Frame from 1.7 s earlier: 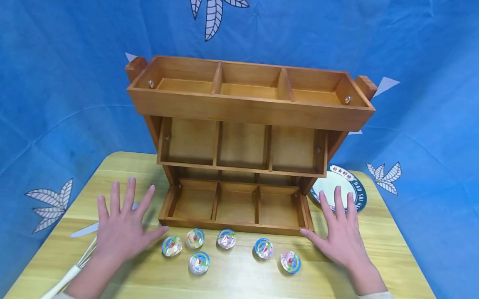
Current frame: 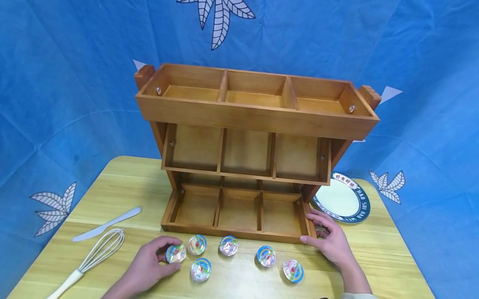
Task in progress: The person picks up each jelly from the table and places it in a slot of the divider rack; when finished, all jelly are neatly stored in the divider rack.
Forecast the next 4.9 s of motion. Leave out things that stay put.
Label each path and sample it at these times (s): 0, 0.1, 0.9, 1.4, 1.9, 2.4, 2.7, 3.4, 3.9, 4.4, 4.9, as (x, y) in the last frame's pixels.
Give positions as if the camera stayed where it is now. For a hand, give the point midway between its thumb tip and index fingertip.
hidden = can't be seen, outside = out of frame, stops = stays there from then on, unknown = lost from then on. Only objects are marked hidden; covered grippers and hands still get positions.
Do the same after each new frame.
yellow jelly cup: (176, 254) (176, 254) (171, 249) (174, 238) (184, 211) (199, 197) (205, 197) (208, 198) stops
left hand: (184, 254) (184, 253) (179, 250) (181, 238) (190, 212) (204, 199) (210, 198) (213, 199) (213, 199) (211, 198) (202, 198)

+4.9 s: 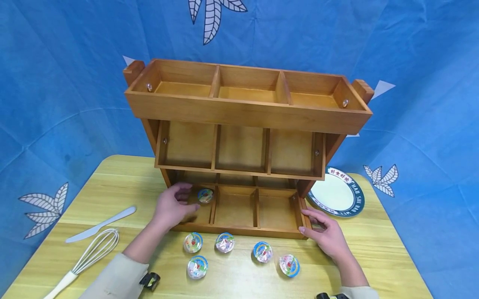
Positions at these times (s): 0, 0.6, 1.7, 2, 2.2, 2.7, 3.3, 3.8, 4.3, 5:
yellow jelly cup: (193, 243) (193, 243) (194, 243) (194, 242) (192, 242) (191, 233) (198, 213) (201, 211) (201, 213) (203, 216)
left hand: (197, 196) (189, 220) (197, 243) (197, 243) (197, 244) (196, 235) (202, 214) stops

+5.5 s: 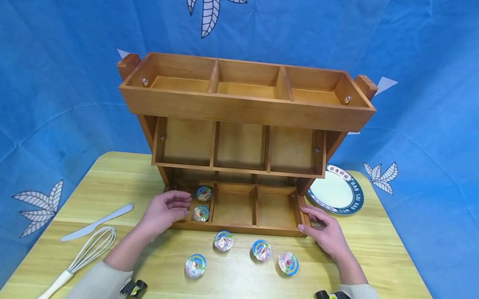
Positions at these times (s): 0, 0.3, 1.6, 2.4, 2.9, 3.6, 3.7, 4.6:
pale jelly cup: (195, 266) (195, 266) (196, 266) (196, 269) (200, 263) (224, 229) (229, 224) (242, 198)
left hand: (193, 205) (192, 217) (202, 268) (203, 269) (207, 264) (231, 231) (234, 226) (248, 199)

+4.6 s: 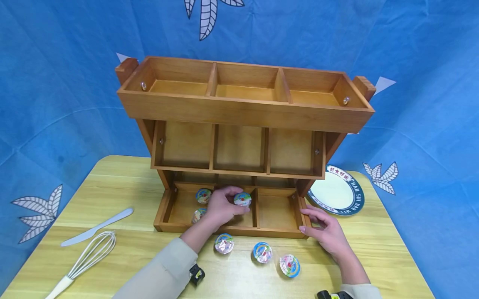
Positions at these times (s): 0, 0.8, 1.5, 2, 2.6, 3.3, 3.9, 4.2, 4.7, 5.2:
pink jelly cup: (224, 244) (224, 244) (224, 244) (224, 244) (224, 244) (224, 244) (224, 244) (224, 245) (227, 245) (234, 228)
left hand: (248, 201) (251, 199) (250, 199) (245, 199) (236, 207) (222, 237) (229, 246) (229, 246) (232, 248) (238, 231)

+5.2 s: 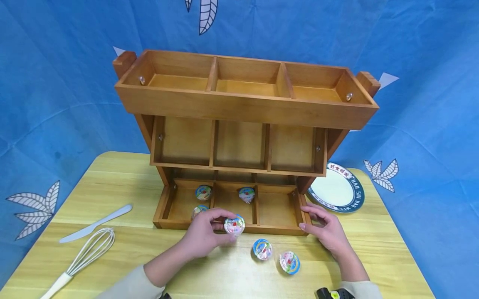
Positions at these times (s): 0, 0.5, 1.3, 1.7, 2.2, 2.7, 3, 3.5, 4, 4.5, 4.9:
pink jelly cup: (234, 225) (242, 209) (244, 212) stops
left hand: (238, 229) (246, 211) (249, 212) (249, 215) (247, 206) (248, 203) (247, 203) (242, 205) (252, 236) (261, 250) (269, 253)

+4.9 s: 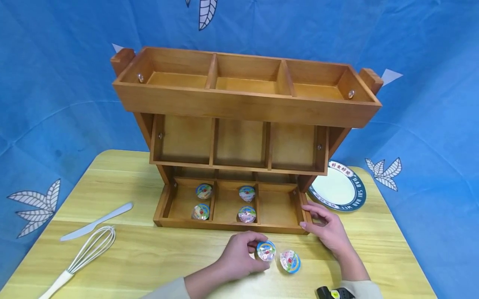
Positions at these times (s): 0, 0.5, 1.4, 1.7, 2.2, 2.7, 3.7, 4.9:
pink jelly cup: (266, 251) (266, 251) (267, 246) (275, 229) (284, 205) (288, 198) stops
left hand: (270, 252) (272, 254) (272, 249) (280, 232) (288, 207) (293, 199) (292, 198) (291, 210)

